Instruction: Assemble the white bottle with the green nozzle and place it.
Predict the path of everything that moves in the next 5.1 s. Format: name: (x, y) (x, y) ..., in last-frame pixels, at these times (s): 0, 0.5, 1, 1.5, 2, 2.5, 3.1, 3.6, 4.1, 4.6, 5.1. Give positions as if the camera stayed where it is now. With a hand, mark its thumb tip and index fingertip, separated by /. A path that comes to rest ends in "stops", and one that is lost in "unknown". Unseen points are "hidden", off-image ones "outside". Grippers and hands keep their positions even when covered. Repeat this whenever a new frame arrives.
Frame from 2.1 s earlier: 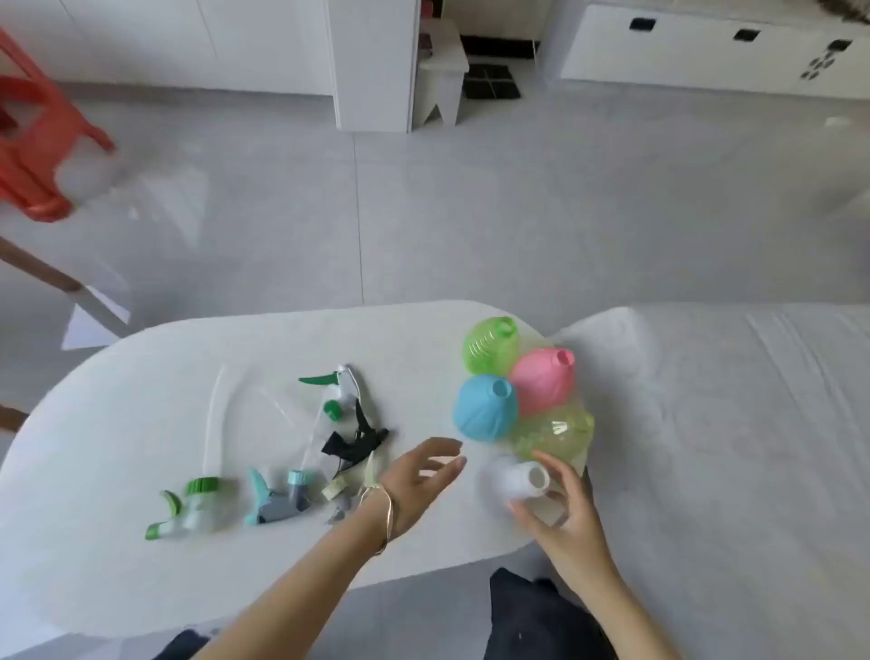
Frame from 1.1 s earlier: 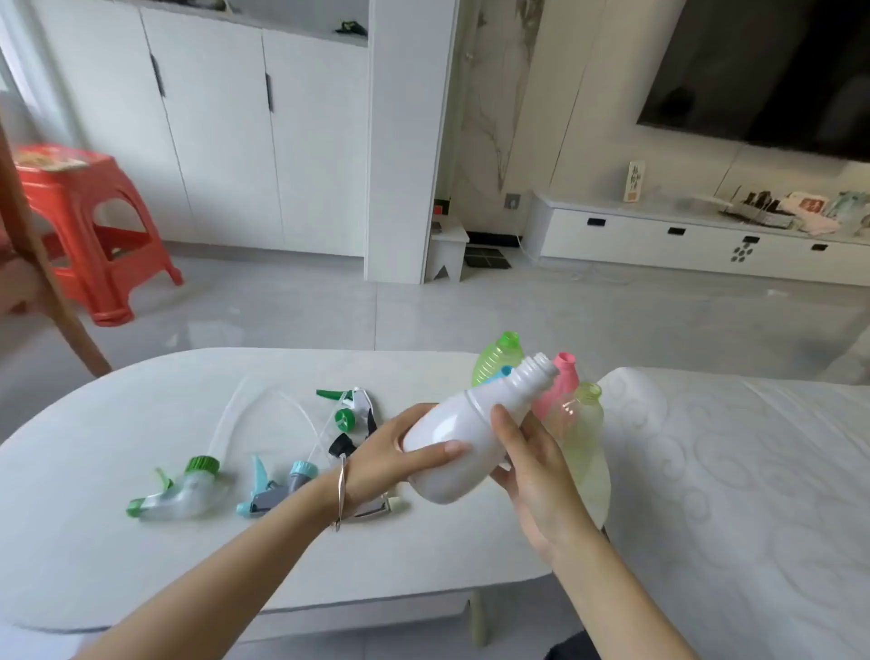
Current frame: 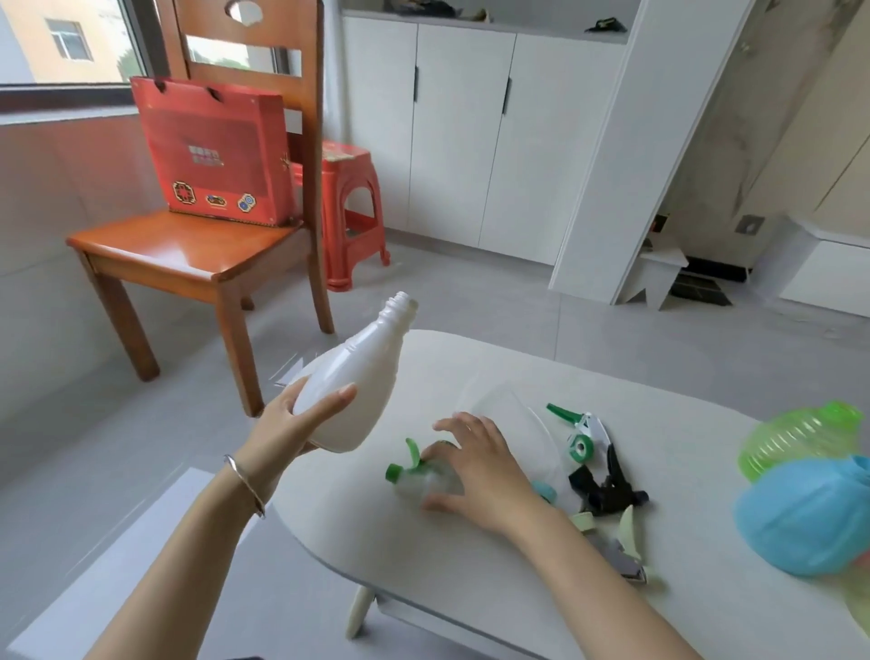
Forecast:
white plastic bottle: (353, 381) (392, 407) (393, 410) (416, 424) (466, 430) (494, 431) (505, 423) (502, 432) (497, 427) (502, 425) (474, 418)
green and translucent spray nozzle: (424, 476) (618, 367) (647, 372) (625, 378) (632, 389) (650, 389) (652, 389) (647, 388) (646, 383) (638, 383) (572, 323)
left hand: (350, 395)/(350, 368) (398, 419)/(372, 388) (396, 422)/(375, 397) (415, 438)/(400, 405) (451, 414)/(453, 402) (474, 409)/(475, 390) (485, 432)/(487, 404) (468, 403)/(475, 409) (464, 409)/(476, 407) (477, 417)/(471, 392) (418, 406)/(452, 420)
right hand: (420, 490)/(422, 445) (620, 363)/(595, 355) (663, 369)/(635, 348) (637, 376)/(604, 360) (594, 416)/(578, 388) (629, 416)/(599, 396) (625, 402)/(604, 395) (625, 409)/(597, 394) (627, 407)/(599, 389) (600, 394)/(603, 393) (470, 437)/(479, 398)

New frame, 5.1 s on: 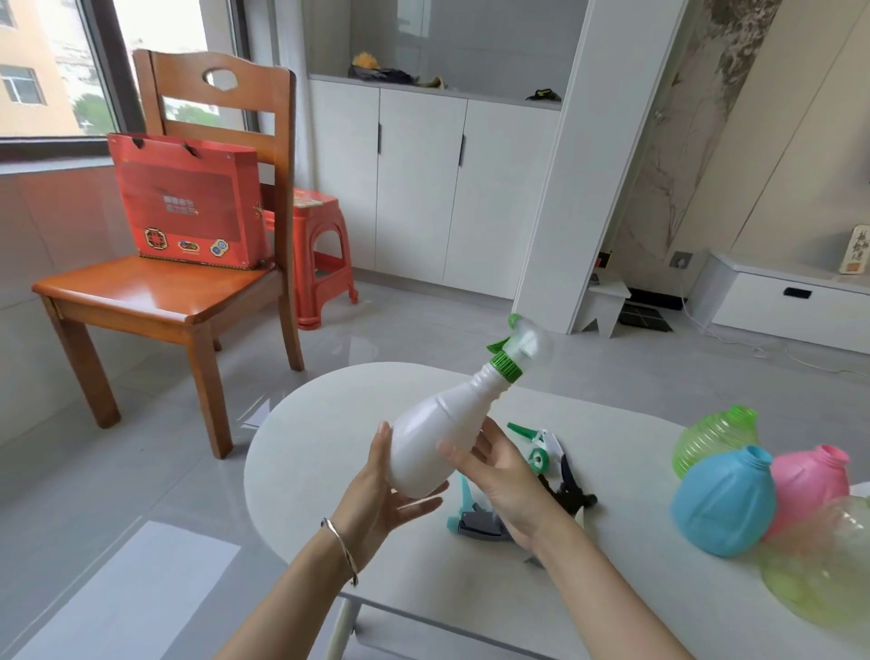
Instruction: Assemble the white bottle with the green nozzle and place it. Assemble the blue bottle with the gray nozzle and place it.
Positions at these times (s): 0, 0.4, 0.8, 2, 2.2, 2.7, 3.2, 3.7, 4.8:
white plastic bottle: (439, 433) (395, 402) (342, 353) (330, 365) stops
green and translucent spray nozzle: (517, 347) (451, 312) (370, 272) (330, 289) stops
blue plastic bottle: (725, 501) (725, 501) (725, 501) (725, 501) (725, 501) (725, 501) (725, 501) (693, 502) (384, 433)
left hand: (390, 424)/(421, 437) (370, 433)/(369, 388) (332, 369)/(329, 336) (316, 382)/(292, 355) (316, 411)/(294, 379) (495, 451)/(461, 401) (617, 485)/(588, 447) (620, 482)/(598, 446) (356, 410)/(357, 397)
right hand: (436, 446)/(443, 415) (390, 408)/(406, 377) (339, 349)/(349, 328) (342, 367)/(364, 337) (366, 373)/(382, 348) (541, 435)/(555, 393) (716, 477)/(775, 442) (660, 501)/(710, 456) (470, 535)/(474, 490)

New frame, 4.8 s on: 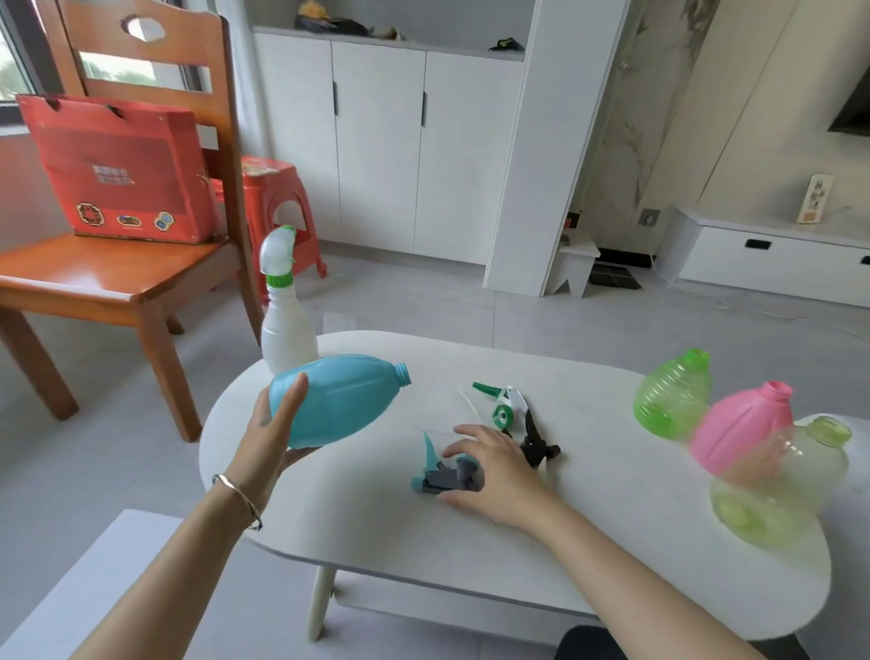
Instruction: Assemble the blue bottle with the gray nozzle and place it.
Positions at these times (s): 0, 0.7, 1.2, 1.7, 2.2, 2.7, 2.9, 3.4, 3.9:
blue plastic bottle: (337, 399) (349, 386) (370, 394) (409, 414) (423, 421) (434, 403) (437, 419) (428, 414) (407, 398)
gray spray nozzle with blue trigger: (447, 475) (528, 368) (578, 382) (536, 390) (523, 380) (535, 378) (531, 370) (527, 372) (508, 356)
left hand: (303, 376)/(310, 365) (312, 364)/(322, 357) (336, 369)/(346, 369) (378, 382)/(387, 383) (393, 389)/(423, 410) (439, 437)/(399, 369) (395, 376)/(427, 399) (410, 394)/(408, 383) (396, 396)/(384, 364)
right hand: (435, 493)/(438, 450) (540, 357)/(509, 357) (579, 365)/(561, 367) (505, 398)/(505, 390) (486, 414)/(487, 389) (503, 385)/(502, 386) (498, 384)/(499, 383) (493, 390)/(491, 389) (475, 371)/(480, 376)

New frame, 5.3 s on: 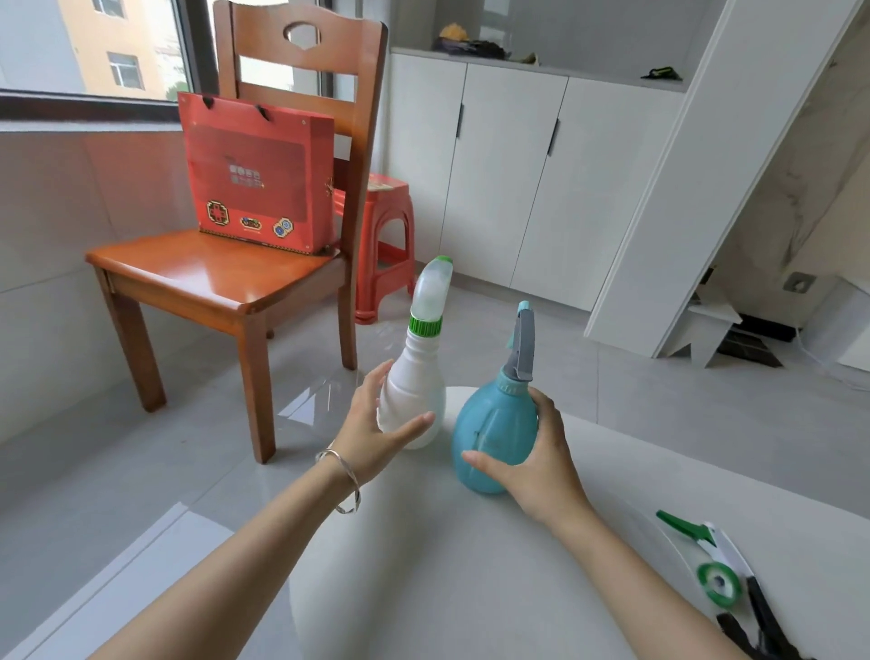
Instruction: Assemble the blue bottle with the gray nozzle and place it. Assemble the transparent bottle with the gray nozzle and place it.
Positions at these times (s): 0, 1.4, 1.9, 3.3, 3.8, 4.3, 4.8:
transparent yellowish bottle: outside outside outside outside (707, 589) (651, 519) (589, 522)
left hand: (436, 416)/(398, 362) (726, 647)/(637, 508) outside outside outside/(631, 516) (700, 605)/(584, 474) (609, 555)/(543, 493)
right hand: (465, 457)/(512, 388) outside unknown

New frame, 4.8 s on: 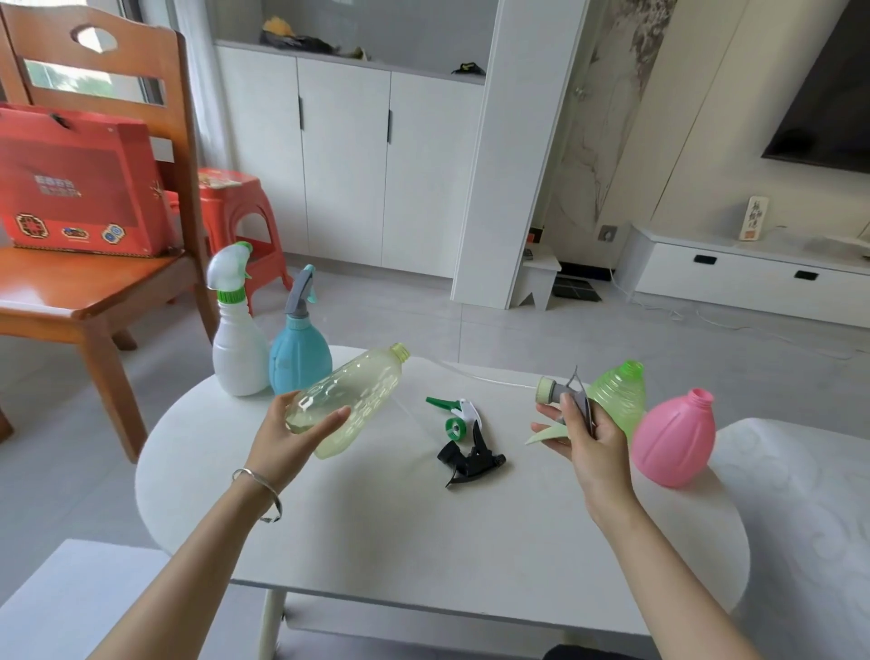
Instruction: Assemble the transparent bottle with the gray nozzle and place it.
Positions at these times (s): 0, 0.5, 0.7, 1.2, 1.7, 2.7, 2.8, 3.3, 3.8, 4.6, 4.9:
transparent yellowish bottle: (344, 400) (339, 401) (343, 401) (346, 401) (402, 431) (408, 420) (412, 422) (411, 424) (413, 416) (408, 417) (415, 414)
gray spray nozzle with pale yellow trigger: (567, 404) (559, 404) (559, 405) (571, 404) (523, 412) (526, 376) (527, 380) (524, 387) (524, 391) (518, 391) (526, 391)
left hand: (346, 412)/(316, 391) (343, 413)/(311, 390) (342, 413)/(313, 393) (335, 416)/(316, 390) (370, 416)/(377, 417) (389, 416)/(391, 407) (400, 433)/(403, 409) (375, 394)/(387, 409) (388, 427)/(384, 398) (381, 426)/(367, 374) (381, 439)/(376, 377)
right hand: (564, 397)/(553, 397) (553, 396)/(546, 402) (553, 396)/(549, 410) (570, 392)/(580, 417) (507, 411)/(510, 407) (489, 385)/(494, 375) (490, 384)/(497, 376) (485, 386)/(493, 379) (487, 386)/(497, 385) (487, 384)/(491, 380) (491, 383)/(493, 377)

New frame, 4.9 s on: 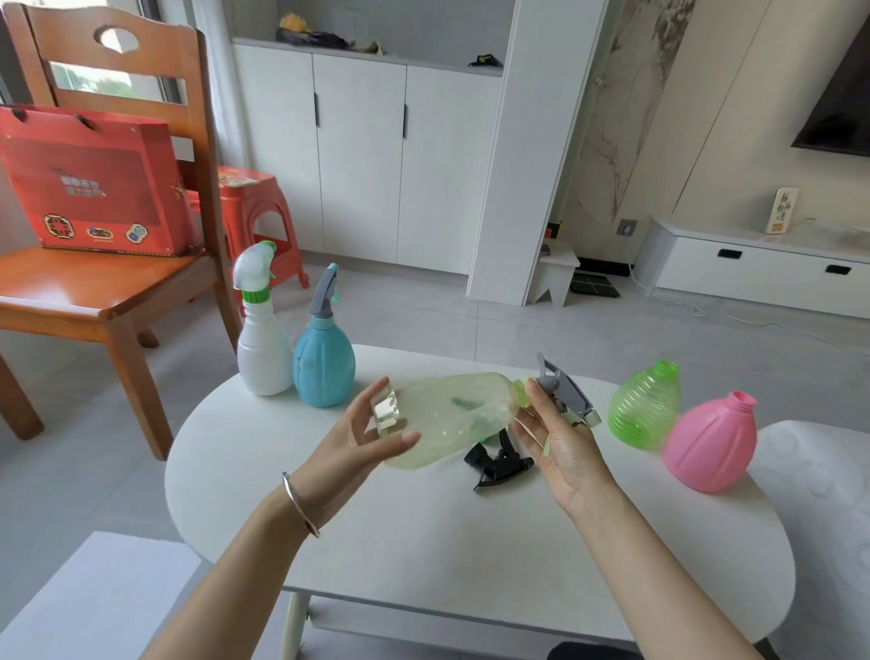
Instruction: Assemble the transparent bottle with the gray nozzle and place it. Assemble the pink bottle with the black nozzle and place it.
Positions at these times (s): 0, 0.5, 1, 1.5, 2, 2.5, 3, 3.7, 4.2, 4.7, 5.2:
transparent yellowish bottle: (447, 418) (444, 437) (448, 437) (432, 429) (379, 456) (222, 369) (202, 390) (220, 387) stops
gray spray nozzle with pale yellow trigger: (561, 395) (560, 388) (563, 385) (547, 379) (435, 344) (193, 242) (180, 300) (204, 304) stops
left hand: (416, 445)/(404, 378) (409, 413)/(427, 420) (427, 438)/(433, 425) (424, 461)/(405, 406) (357, 428)/(390, 442) (200, 365)/(219, 348) (181, 393)/(191, 366) (215, 392)/(213, 367) (211, 398)/(189, 368) (304, 412)/(291, 391) (521, 462)/(505, 411)
right hand: (524, 386)/(524, 379) (520, 390)/(523, 387) (529, 386)/(514, 373) (505, 380)/(511, 373) (451, 387)/(449, 386) (223, 398)/(257, 360) (199, 416)/(234, 370) (215, 416)/(250, 374) (235, 416)/(264, 371) (387, 425)/(395, 381) (617, 407)/(673, 366)

